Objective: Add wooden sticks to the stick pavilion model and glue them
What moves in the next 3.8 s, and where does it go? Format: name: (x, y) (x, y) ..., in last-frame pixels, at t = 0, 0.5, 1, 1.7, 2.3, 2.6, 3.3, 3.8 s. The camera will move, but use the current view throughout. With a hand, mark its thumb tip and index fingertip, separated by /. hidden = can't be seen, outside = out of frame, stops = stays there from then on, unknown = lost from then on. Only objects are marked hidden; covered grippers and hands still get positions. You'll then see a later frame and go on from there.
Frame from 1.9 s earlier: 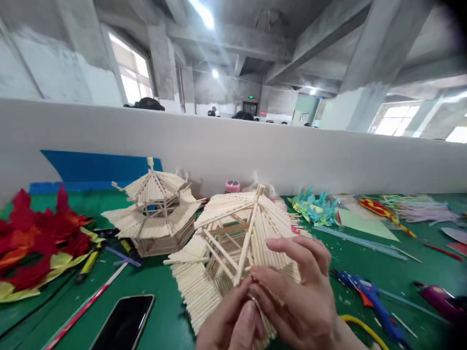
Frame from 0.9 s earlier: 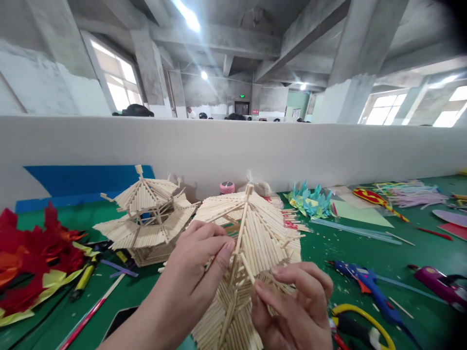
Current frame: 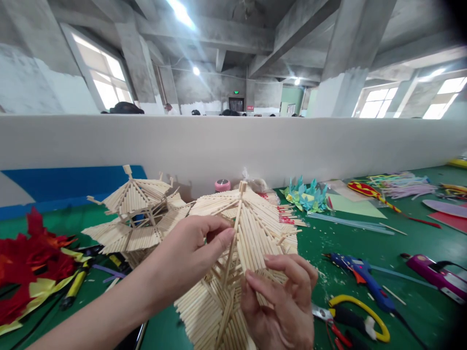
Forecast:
left hand: (240, 232)/(236, 249) (239, 234)/(238, 212) (241, 233)/(238, 213) (240, 236)/(238, 213) (241, 232)/(237, 214) (242, 236)/(237, 215) (241, 240)/(236, 216) (243, 230)/(240, 215)
right hand: (254, 274)/(249, 280) (249, 271)/(245, 278) (251, 274)/(248, 280) (250, 275)/(256, 274) (252, 273)/(255, 277) (252, 274)/(254, 277) (253, 277)/(248, 280) (251, 274)/(244, 279)

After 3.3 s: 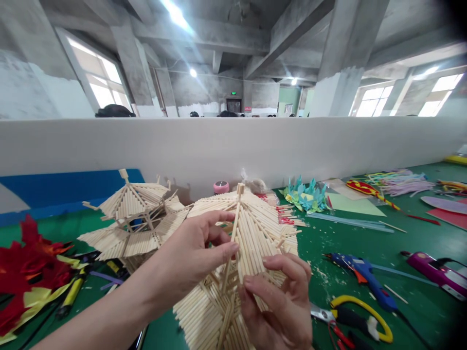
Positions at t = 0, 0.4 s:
left hand: (240, 244)/(235, 219) (242, 234)/(238, 218)

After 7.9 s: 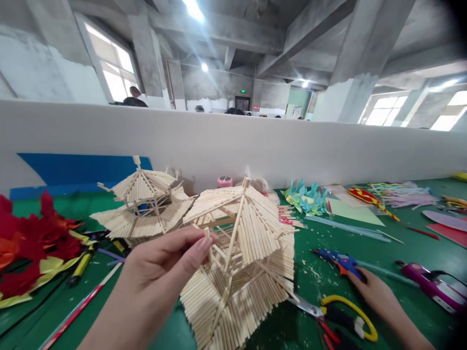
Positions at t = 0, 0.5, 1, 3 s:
short wooden stick: (209, 245) (248, 257) (253, 252) hidden
left hand: (205, 247)/(209, 241) (254, 239)/(263, 254) (232, 240)/(242, 244) (220, 254)/(232, 241)
right hand: (346, 266)/(350, 268) (254, 270)/(245, 225) (263, 272)/(253, 233) unknown

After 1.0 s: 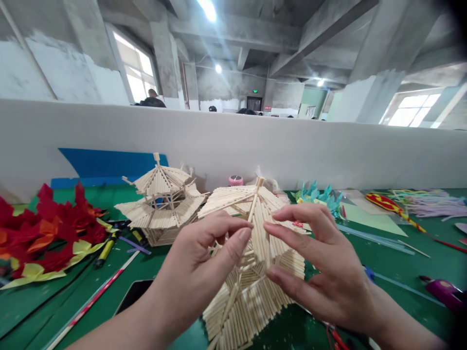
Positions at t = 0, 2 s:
left hand: (247, 234)/(256, 239) (234, 247)/(245, 236)

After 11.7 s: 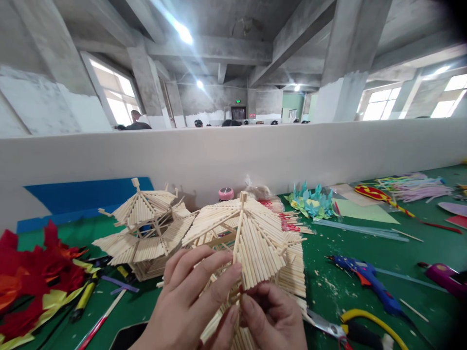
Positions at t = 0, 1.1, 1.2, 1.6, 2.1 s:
left hand: (219, 298)/(240, 279) (228, 264)/(234, 263) (233, 260)/(237, 266) (236, 256)/(241, 268) (237, 257)/(240, 264)

